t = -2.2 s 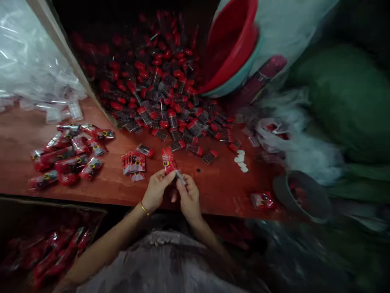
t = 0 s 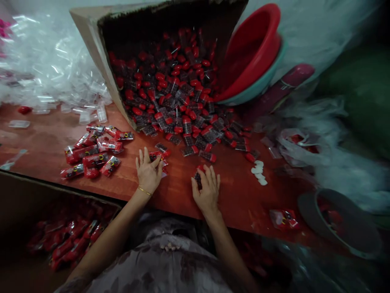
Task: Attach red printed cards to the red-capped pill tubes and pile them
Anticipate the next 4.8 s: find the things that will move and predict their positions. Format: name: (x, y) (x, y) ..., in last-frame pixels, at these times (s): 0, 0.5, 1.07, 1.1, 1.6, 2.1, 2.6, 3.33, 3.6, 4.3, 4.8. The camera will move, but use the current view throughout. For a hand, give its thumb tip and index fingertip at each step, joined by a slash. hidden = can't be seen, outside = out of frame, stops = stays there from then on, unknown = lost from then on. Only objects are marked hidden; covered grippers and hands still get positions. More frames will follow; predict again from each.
red-capped pill tube: (199, 177) (202, 171) (202, 171) (202, 171) (201, 174) (201, 190) (193, 191) (190, 177) (186, 178) (166, 167) (104, 151)
red printed card sleeve: hidden (175, 161) (176, 169) (177, 170) (178, 168) (180, 168) (181, 173) (183, 168) (180, 171) (162, 164) (104, 151)
red-capped pill tube: (207, 155) (207, 155) (207, 155) (207, 155) (207, 155) (207, 155) (207, 155) (207, 155) (207, 155) (207, 155) (197, 172)
left hand: (161, 162)/(161, 156) (178, 171)/(173, 158) (179, 169)/(174, 171) (178, 168)/(173, 171) (176, 163)/(175, 166) (179, 165)/(178, 169) (182, 172)/(181, 171) (188, 174)/(187, 173) (190, 175)/(189, 172) (171, 168)/(174, 167) (150, 151)/(148, 148)
right hand: (194, 179)/(196, 170) (183, 167)/(177, 171) (188, 173)/(182, 176) (190, 172)/(183, 175) (197, 178)/(205, 173) (197, 197)/(197, 184) (190, 200)/(189, 186) (187, 186)/(188, 177) (182, 186)/(184, 178) (176, 173)/(180, 175) (192, 176)/(192, 167)

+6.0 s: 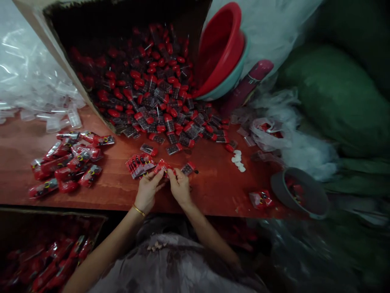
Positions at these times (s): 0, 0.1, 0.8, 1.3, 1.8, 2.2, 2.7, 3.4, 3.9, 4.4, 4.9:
red-capped pill tube: (188, 168) (188, 168) (191, 174) (183, 189) (178, 183) (174, 177) (164, 173) (152, 173) (113, 161) (115, 157) (118, 154)
red printed card sleeve: (163, 168) (163, 169) (162, 170) (164, 172) (164, 169) (167, 168) (159, 166) (146, 167) (111, 161) (115, 157) (118, 154)
red-capped pill tube: (148, 150) (148, 150) (148, 150) (148, 150) (148, 150) (148, 150) (148, 150) (148, 150) (147, 150) (176, 159) (179, 153)
red-capped pill tube: (175, 149) (175, 149) (175, 149) (175, 149) (175, 149) (175, 149) (175, 149) (175, 149) (183, 155) (192, 162) (197, 161)
left hand: (166, 171)/(164, 169) (164, 169)/(160, 170) (159, 165)/(158, 168) (161, 166)/(161, 170) (169, 172)/(167, 169) (174, 177)/(169, 173) (168, 171)/(168, 174) (158, 169)/(161, 171) (123, 160)/(127, 162) unknown
right hand: (169, 170)/(167, 178) (169, 170)/(165, 175) (187, 178)/(196, 168) (186, 193)/(183, 192) (183, 186)/(180, 188) (176, 184)/(173, 183) (165, 182)/(164, 183) (156, 181)/(159, 183) (146, 158)/(146, 156) (179, 161)/(175, 154) (181, 157)/(180, 149)

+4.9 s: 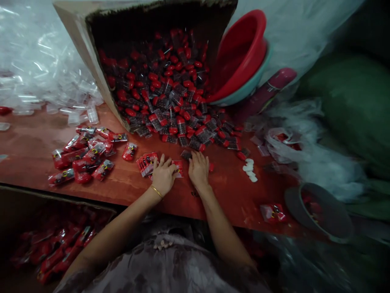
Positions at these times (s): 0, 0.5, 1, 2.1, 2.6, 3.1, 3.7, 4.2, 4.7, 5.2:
red-capped pill tube: (188, 155) (188, 156) (188, 156) (197, 173) (201, 176) (192, 194) (193, 176) (192, 175) (188, 171) (188, 173)
red printed card sleeve: (176, 168) (173, 162) (173, 159) (171, 164) (175, 168) (182, 175) (186, 162) (186, 162) (183, 162) (183, 165)
left hand: (177, 172)/(176, 168) (171, 160)/(172, 161) (169, 155)/(168, 157) (171, 159)/(169, 163) (174, 163)/(171, 168) (184, 170)/(182, 171) (190, 182)/(185, 174) (190, 180)/(188, 178) (189, 174)/(190, 184) (193, 176)/(193, 179)

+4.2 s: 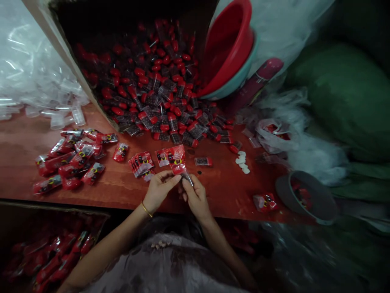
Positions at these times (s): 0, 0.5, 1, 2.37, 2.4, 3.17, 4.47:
red-capped pill tube: (184, 173) (180, 168) (180, 171) (97, 146) (97, 145) (108, 151) (108, 151)
red printed card sleeve: (178, 160) (175, 159) (175, 163) (98, 144) (99, 144) (108, 151) (108, 151)
red-capped pill tube: (203, 162) (203, 162) (203, 162) (198, 162) (197, 162) (196, 173) (200, 168)
red printed card sleeve: (162, 157) (162, 157) (162, 157) (162, 157) (162, 157) (166, 164) (176, 165)
left hand: (183, 177)/(181, 175) (181, 172)/(183, 181) (184, 173)/(185, 176) (108, 152)/(105, 150) (102, 152)/(98, 148) (166, 166)/(170, 166) (171, 162)/(166, 167)
right hand: (184, 180)/(180, 182) (183, 179)/(179, 183) (180, 180)/(177, 183) (194, 165)/(196, 158) (196, 165)/(198, 157) (192, 172)/(192, 168) (196, 165)/(203, 173)

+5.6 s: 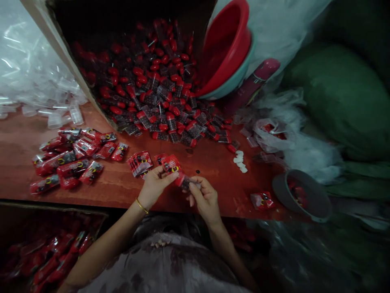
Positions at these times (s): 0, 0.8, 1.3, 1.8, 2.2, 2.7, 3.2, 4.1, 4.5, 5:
red-capped pill tube: (188, 182) (171, 167) (91, 149) hidden hidden hidden hidden hidden hidden hidden
red printed card sleeve: (173, 167) (163, 160) (88, 150) hidden hidden hidden hidden hidden hidden hidden
red-capped pill tube: (189, 141) (189, 141) (186, 142) (194, 173) (198, 169) (198, 169) (197, 171) (199, 189) (194, 189) (188, 195)
red printed card sleeve: (161, 160) (161, 160) (161, 160) (165, 162) (172, 163) (171, 167) (175, 165) (175, 170) (175, 173) (176, 175)
left hand: (179, 172)/(176, 168) (175, 167)/(175, 170) (86, 146)/(102, 143) (166, 165)/(168, 160) (169, 166)/(171, 157) (177, 170)/(175, 169) (173, 162)/(168, 167) (176, 165)/(174, 171) (182, 172)/(177, 177) (179, 169)/(174, 178)
right hand: (191, 183)/(189, 182) (176, 176)/(176, 174) (181, 148)/(182, 140) (190, 175)/(189, 170) (173, 169)/(173, 167) (178, 169)/(175, 178) (190, 171)/(200, 166) (196, 191)/(193, 189) (192, 192)/(188, 191) (186, 198)/(183, 196)

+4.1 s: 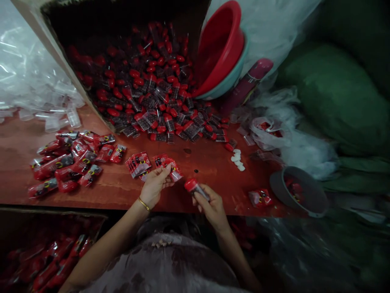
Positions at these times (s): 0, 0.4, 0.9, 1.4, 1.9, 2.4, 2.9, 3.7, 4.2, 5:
red-capped pill tube: (197, 189) (192, 188) (186, 194) (185, 186) (178, 172) (176, 170) (139, 158) (102, 158) stops
red printed card sleeve: (172, 170) (173, 173) (174, 175) (174, 171) (170, 165) (170, 164) (135, 157) (102, 158) stops
red printed card sleeve: (160, 162) (160, 162) (160, 162) (160, 162) (160, 162) (160, 162) (160, 162) (160, 162) (160, 162) (165, 168)
bunch of red-capped pill tubes: hidden hidden hidden hidden hidden hidden (180, 130) (175, 136) (195, 155) (202, 159)
left hand: (173, 165)/(172, 172) (179, 172)/(175, 177) (176, 169)/(172, 178) (182, 177)/(177, 173) (179, 171)/(175, 172) (177, 170)/(177, 173) (141, 159)/(144, 163) (148, 170)/(145, 157) (158, 177)/(154, 164) (159, 173)/(158, 164)
right hand: (194, 191)/(191, 189) (190, 192)/(186, 190) (184, 197)/(181, 196) (182, 189)/(179, 190) (184, 181)/(183, 182) (178, 178)/(179, 180) (156, 158)/(160, 159) (161, 134)/(161, 125) (171, 153)/(170, 145) (171, 168)/(167, 165)

